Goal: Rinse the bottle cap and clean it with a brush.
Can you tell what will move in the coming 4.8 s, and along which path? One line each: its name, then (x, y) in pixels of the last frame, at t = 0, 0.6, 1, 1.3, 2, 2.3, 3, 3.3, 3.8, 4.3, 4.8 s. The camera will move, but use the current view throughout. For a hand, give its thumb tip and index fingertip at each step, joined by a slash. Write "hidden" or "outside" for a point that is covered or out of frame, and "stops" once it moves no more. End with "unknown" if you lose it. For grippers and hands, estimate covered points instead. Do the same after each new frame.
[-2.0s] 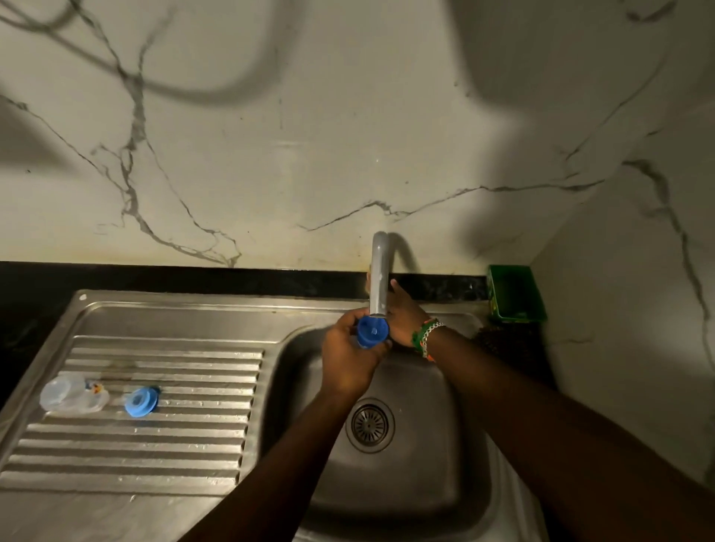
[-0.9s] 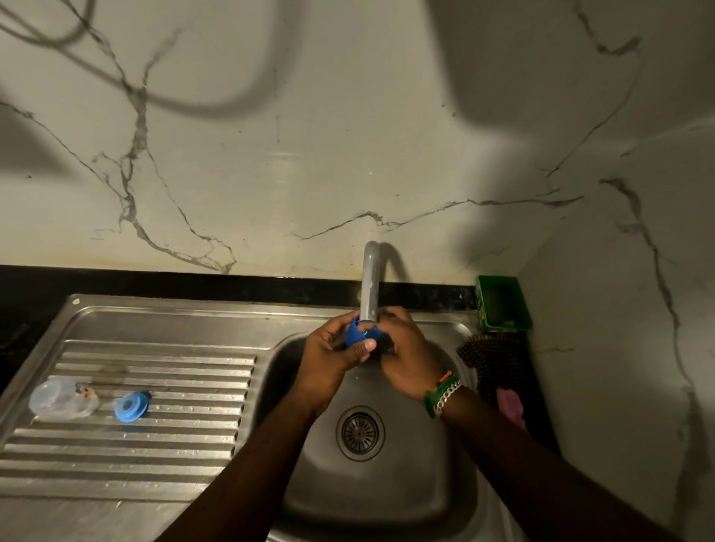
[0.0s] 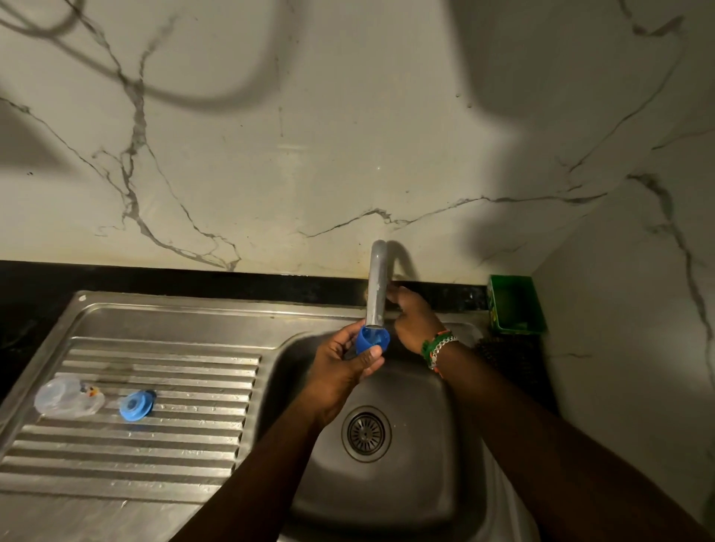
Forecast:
dark blue bottle cap: (372, 340) (365, 341) (382, 348) (385, 350) (377, 341) (385, 339) (375, 341) (373, 339) (373, 340) (386, 345) (375, 343)
left hand: (376, 351)/(368, 327) (357, 326)/(378, 334) (366, 330)/(390, 340) (384, 339)/(385, 333) (366, 324)/(378, 327) (401, 351)/(388, 327) (360, 327)/(381, 341) (363, 326)/(385, 338) (359, 324)/(380, 337) (390, 333)/(388, 337) (361, 333)/(372, 330)
right hand: (398, 316)/(380, 286) (388, 361)/(368, 331) (392, 370)/(377, 337) (380, 373)/(368, 359) (368, 375)/(361, 347) (398, 347)/(385, 347) (377, 345)/(368, 350) (382, 362)/(374, 345) (386, 375)/(369, 338) (396, 332)/(390, 338) (370, 335)/(378, 329)

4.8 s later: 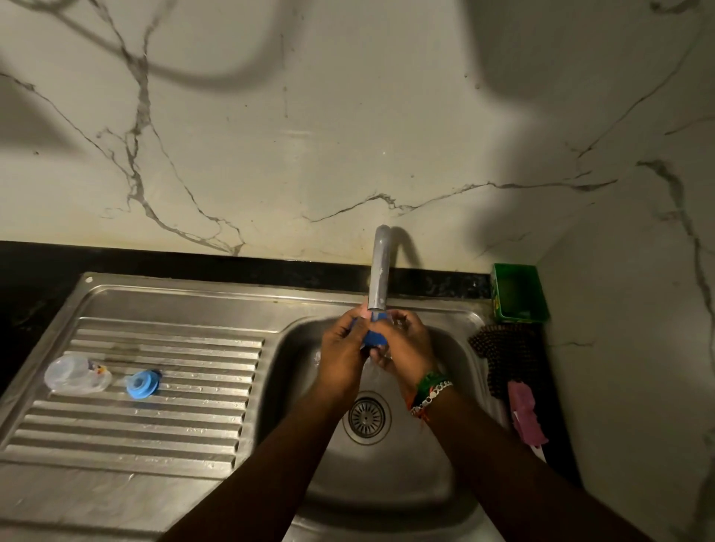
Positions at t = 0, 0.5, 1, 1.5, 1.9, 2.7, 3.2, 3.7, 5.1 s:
dark blue bottle cap: (377, 329) (362, 326) (379, 325) (359, 336) (344, 347) (417, 381) (412, 401) (403, 409) (431, 379)
pink sponge brush with white handle: (525, 413) (525, 413) (525, 413) (525, 413) (524, 417) (522, 424) outside outside outside
left hand: (363, 318)/(373, 315) (345, 310)/(365, 316) (361, 308)/(377, 315) (371, 331)/(356, 322) (351, 340)/(342, 331) (414, 365)/(415, 371) (411, 384)/(423, 385) (395, 394)/(405, 379) (435, 368)/(440, 339)
right hand: (371, 320)/(380, 314) (377, 336)/(372, 317) (383, 358)/(371, 330) (384, 297)/(381, 282) (377, 293)/(371, 285) (498, 391)/(490, 361) (428, 426)/(432, 399) (425, 427)/(431, 424) (474, 384)/(473, 390)

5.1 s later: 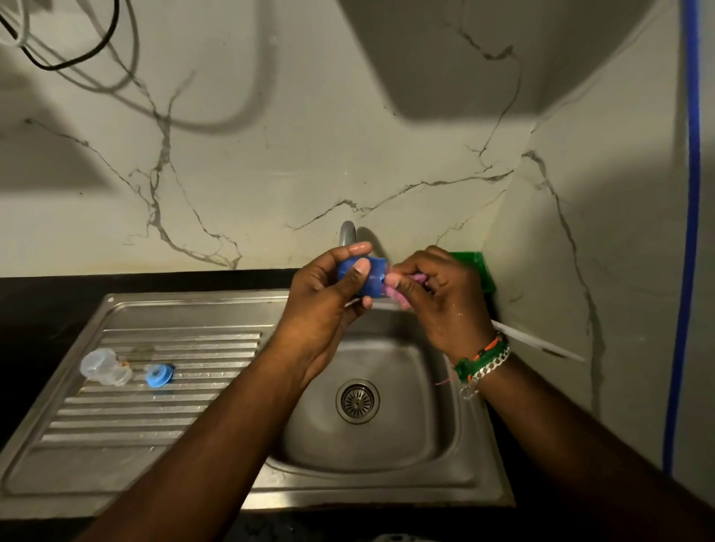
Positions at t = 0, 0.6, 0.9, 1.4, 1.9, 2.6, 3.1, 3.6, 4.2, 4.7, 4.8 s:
dark blue bottle cap: (364, 276) (356, 274) (362, 283) (341, 284) (357, 282) (385, 300) (365, 290) (372, 280) (372, 290) (361, 295) (360, 294)
pink sponge brush with white handle: (400, 287) (392, 293) (393, 306) (404, 258) (385, 306) (409, 279) (413, 290) (412, 291) (412, 278) (413, 294) (398, 299)
left hand: (364, 266)/(368, 251) (360, 270)/(362, 250) (363, 280)/(362, 254) (349, 278)/(335, 264) (355, 270)/(366, 263) (361, 277)/(383, 274) (369, 266)/(372, 273) (355, 255)/(377, 265) (345, 256)/(373, 267) (326, 253)/(368, 278) (328, 255)/(368, 275)
right hand: (388, 272)/(390, 277) (385, 273)/(386, 281) (388, 282)/(392, 295) (425, 257)/(429, 258) (377, 291)/(379, 279) (400, 275)/(386, 262) (398, 288)/(384, 273) (394, 290)/(384, 281) (397, 278)/(384, 266) (391, 296)/(381, 287) (385, 292)/(377, 283)

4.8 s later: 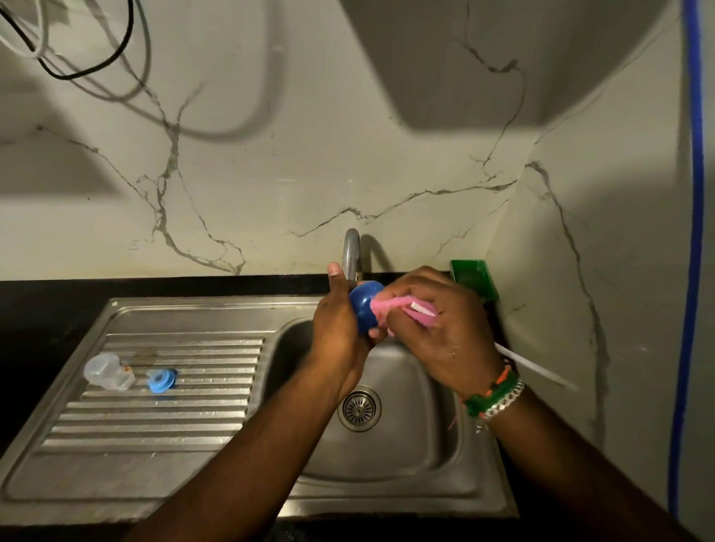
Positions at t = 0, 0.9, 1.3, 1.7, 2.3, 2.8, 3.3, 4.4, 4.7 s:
dark blue bottle cap: (365, 304) (366, 276) (379, 287) (370, 283) (371, 289) (374, 289) (373, 299) (343, 306) (357, 309)
pink sponge brush with white handle: (404, 310) (393, 308) (418, 287) (414, 287) (411, 295) (405, 298) (408, 301) (435, 313) (442, 316)
left hand: (335, 265)/(374, 285) (344, 261)/(376, 274) (368, 256)/(382, 270) (386, 256)/(388, 269) (354, 255)/(382, 274) (369, 270)/(388, 279) (365, 281)/(384, 293) (332, 294)/(355, 300) (342, 299)/(367, 302)
right hand: (391, 303)/(383, 294) (383, 292)/(379, 280) (399, 282)/(394, 270) (401, 282)/(394, 272) (398, 288)/(391, 275) (392, 302)/(387, 290) (410, 307)/(414, 296) (361, 301)/(352, 276) (376, 295)/(362, 291)

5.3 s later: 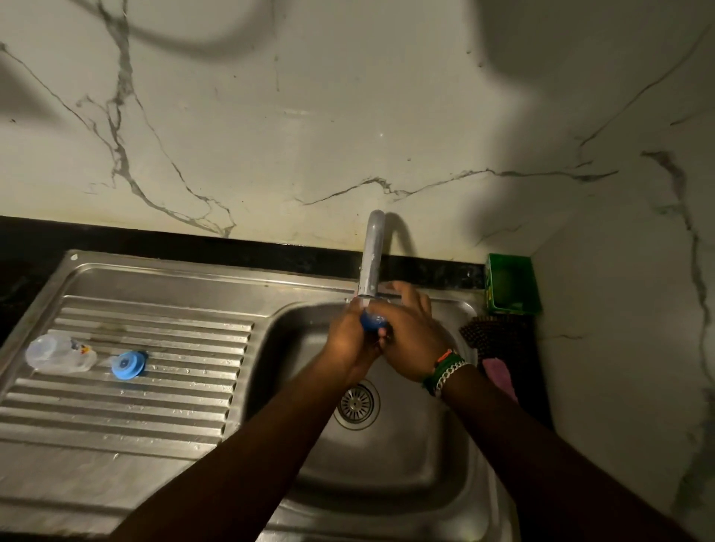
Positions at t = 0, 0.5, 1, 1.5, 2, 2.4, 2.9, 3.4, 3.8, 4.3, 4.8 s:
dark blue bottle cap: (372, 318) (374, 316) (360, 310) (367, 306) (379, 315) (363, 311) (371, 311) (361, 320) (340, 325) (362, 340) (403, 347)
left hand: (359, 301)/(379, 306) (394, 328)/(376, 305) (355, 299)/(370, 309) (359, 291)/(379, 308) (375, 316)/(376, 306) (356, 291)/(373, 300) (358, 294)/(383, 308) (349, 307)/(357, 311) (357, 329)/(342, 305) (361, 325)/(354, 325) (356, 340)/(359, 337)
right hand: (385, 336)/(366, 305) (381, 304)/(367, 310) (368, 326)/(360, 311) (373, 341)/(366, 310) (387, 306)/(366, 313) (353, 317)/(369, 329) (372, 341)/(369, 318) (396, 305)/(384, 295) (369, 288)/(361, 271) (381, 355)/(370, 316) (395, 379)/(396, 351)

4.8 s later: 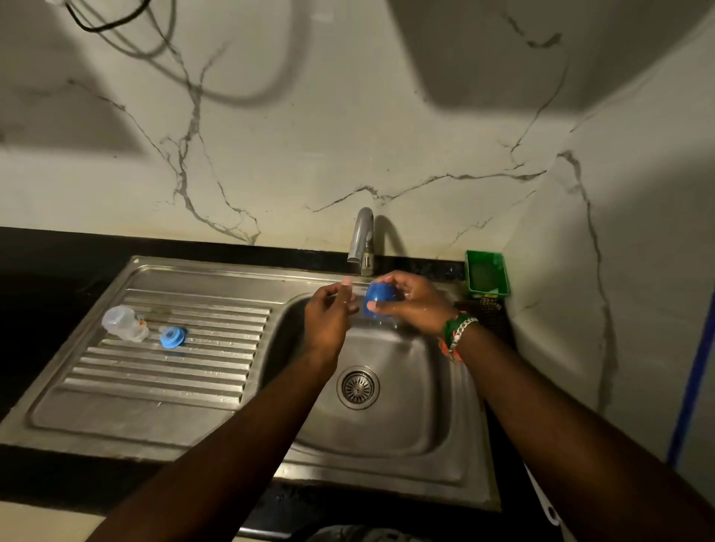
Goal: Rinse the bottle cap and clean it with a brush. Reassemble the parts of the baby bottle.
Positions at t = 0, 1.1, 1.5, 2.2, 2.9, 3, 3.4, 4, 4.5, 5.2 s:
dark blue bottle cap: (382, 297) (229, 331) (199, 335) stops
clear baby bottle: (125, 324) (125, 324) (125, 324) (125, 324) (139, 287) (162, 278) (279, 290) (333, 321) (322, 322) (310, 315)
light blue bottle ring with nipple: (172, 336) (172, 336) (172, 336) (168, 336) (199, 300) (223, 293) (344, 316) (367, 321) (361, 323) (346, 308)
left hand: (344, 285)/(348, 288) (170, 383)/(153, 355) (156, 380)/(135, 353) (120, 348)/(96, 337) (156, 297)/(131, 272) (183, 287)/(168, 266) (284, 311)/(288, 309) (330, 310)/(337, 313) (320, 321)/(329, 309) (299, 293)/(316, 306)
right hand: (374, 318)/(376, 300) (217, 347)/(215, 325) (188, 344)/(185, 326) (155, 344)/(155, 319) (189, 307)/(184, 292) (221, 299)/(213, 289) (343, 329)/(345, 333) (362, 335)/(365, 310) (352, 317)/(356, 318) (336, 336)/(339, 294)

